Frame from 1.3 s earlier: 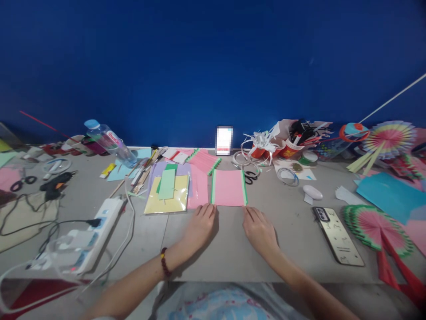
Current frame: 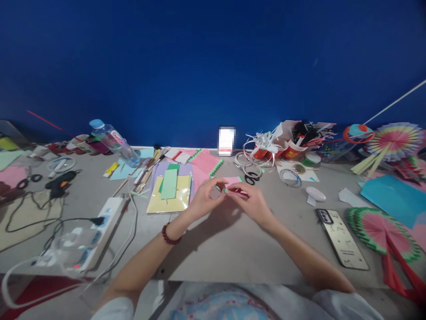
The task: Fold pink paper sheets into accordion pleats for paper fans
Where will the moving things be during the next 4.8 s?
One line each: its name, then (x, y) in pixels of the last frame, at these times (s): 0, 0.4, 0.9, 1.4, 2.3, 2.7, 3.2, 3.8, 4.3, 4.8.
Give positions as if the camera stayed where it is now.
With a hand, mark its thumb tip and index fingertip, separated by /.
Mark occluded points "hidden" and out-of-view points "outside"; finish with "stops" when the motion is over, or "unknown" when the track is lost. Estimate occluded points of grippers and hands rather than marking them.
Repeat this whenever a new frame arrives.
pink paper sheet with green edges: (231, 187) (235, 192) (228, 204) (232, 165) (237, 178) (239, 176) (236, 183) (240, 193) (237, 190) (236, 192)
left hand: (226, 193)/(228, 184) (230, 179)/(229, 167) (233, 186)/(229, 178) (234, 189)/(240, 179) (232, 188)/(239, 182) (232, 188)/(238, 184) (237, 187)/(240, 182) (232, 185)/(237, 185) (233, 186)/(237, 188) (230, 187)/(234, 188)
right hand: (229, 193)/(227, 190) (235, 178)/(237, 177) (234, 187)/(235, 185) (240, 184)/(238, 182) (240, 184)/(239, 185) (238, 185)/(236, 178) (246, 179)/(243, 180) (244, 176)/(243, 179) (239, 182)/(237, 185) (241, 181)/(239, 184)

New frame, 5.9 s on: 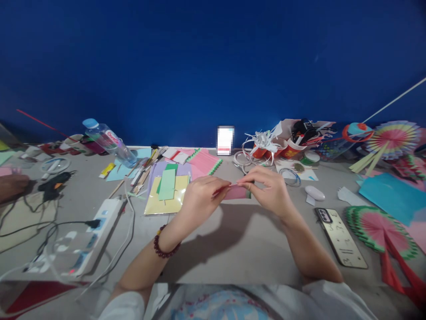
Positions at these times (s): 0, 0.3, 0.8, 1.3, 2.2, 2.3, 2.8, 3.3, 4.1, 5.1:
pink paper sheet with green edges: (235, 192) (235, 192) (233, 195) (231, 196) (230, 199) (229, 201) (230, 198) (231, 196) (230, 192) (228, 192)
right hand: (241, 181)/(237, 185) (241, 182)/(238, 185) (236, 185)/(235, 190) stops

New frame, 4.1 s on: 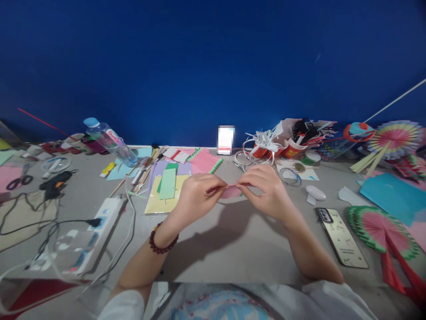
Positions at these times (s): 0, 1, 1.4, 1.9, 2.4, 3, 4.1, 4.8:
pink paper sheet with green edges: (230, 191) (229, 191) (229, 194) (225, 196) (223, 200) (224, 196) (223, 186) (215, 196)
left hand: (226, 187)/(228, 191) (225, 186)/(227, 190) (229, 187)/(229, 191) (227, 188)/(225, 190) (229, 189)/(227, 193) (226, 186)/(227, 189) (226, 187)/(230, 186) (205, 164)/(204, 165)
right hand: (238, 185)/(237, 187) (237, 186)/(234, 189) (237, 185)/(234, 190) (237, 187)/(235, 191) (233, 189)/(231, 191) (238, 187)/(236, 191) (232, 184)/(230, 186) (243, 175)/(243, 179)

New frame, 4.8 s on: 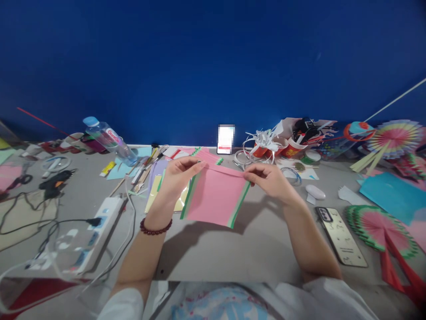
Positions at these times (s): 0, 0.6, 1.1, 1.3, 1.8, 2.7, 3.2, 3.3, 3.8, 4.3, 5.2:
pink paper sheet with green edges: (216, 196) (234, 208) (233, 215) (232, 217) (229, 217) (231, 218) (231, 217) (232, 217) (231, 217) (231, 218) (228, 205)
left hand: (206, 163)/(204, 164) (215, 184)/(213, 181) (210, 195)/(215, 192) (216, 200)/(220, 196) (223, 213)/(223, 197) (210, 211)/(216, 203) (206, 206)/(215, 188) (205, 203)/(213, 185) (204, 199)/(215, 187) (209, 199)/(215, 192) (210, 186)/(214, 189)
right hand: (243, 174)/(243, 178) (242, 180)/(239, 182) (240, 189)/(236, 189) (238, 196)/(232, 194) (234, 210)/(227, 197) (244, 208)/(235, 196) (248, 207)/(240, 194) (250, 206)/(241, 194) (246, 190)/(241, 188) (242, 192)/(238, 193) (244, 183)/(243, 185)

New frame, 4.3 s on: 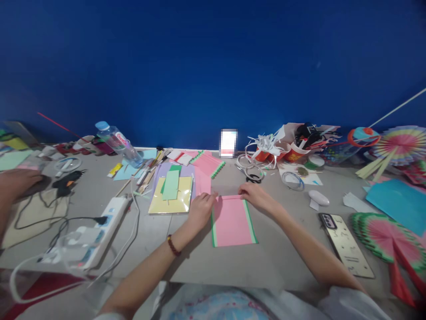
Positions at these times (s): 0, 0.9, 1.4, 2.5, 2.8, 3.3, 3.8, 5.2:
pink paper sheet with green edges: (232, 220) (229, 208) (225, 189) stops
left hand: (210, 202)/(217, 195) (212, 189)/(215, 191) (216, 208)/(215, 212) (217, 209)/(217, 210) (217, 211)/(221, 212) (218, 208)/(220, 209) (218, 202)/(221, 202) (213, 205)/(216, 206)
right hand: (243, 195)/(239, 196) (245, 186)/(244, 189) (248, 205)/(242, 205) (243, 211)/(242, 209) (243, 209)/(241, 210) (244, 207)/(241, 207) (244, 202)/(242, 204) (247, 206)/(243, 206)

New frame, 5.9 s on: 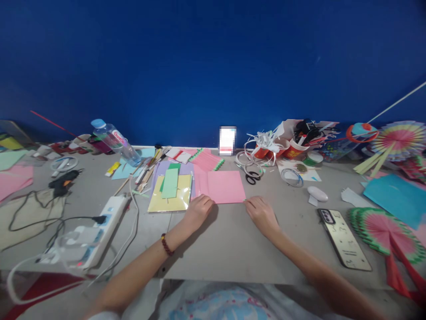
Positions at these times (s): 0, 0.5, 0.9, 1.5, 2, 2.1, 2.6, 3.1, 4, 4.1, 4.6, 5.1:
pink paper sheet with green edges: (226, 187) (225, 187) (226, 188) (225, 187) (226, 187) (225, 187) (226, 187) (225, 186) (225, 185) (224, 186) (225, 197) (223, 210)
left hand: (211, 204)/(212, 207) (210, 205)/(213, 208) (212, 219)/(218, 206) (220, 220)/(221, 204) (221, 221)/(222, 204) (222, 221)/(224, 204) (218, 212)/(223, 204) (214, 200)/(218, 201) (212, 195)/(216, 190) (213, 196)/(217, 191) (204, 184)/(201, 181) (201, 184)/(195, 181)
right hand: (247, 205)/(245, 206) (249, 207)/(244, 206) (247, 211)/(241, 203) (243, 214)/(237, 202) (238, 216)/(234, 202) (238, 215)/(233, 202) (239, 213)/(233, 202) (243, 201)/(240, 198) (249, 194)/(246, 195) (251, 192)/(246, 194) (252, 182)/(250, 176) (251, 184)/(250, 179)

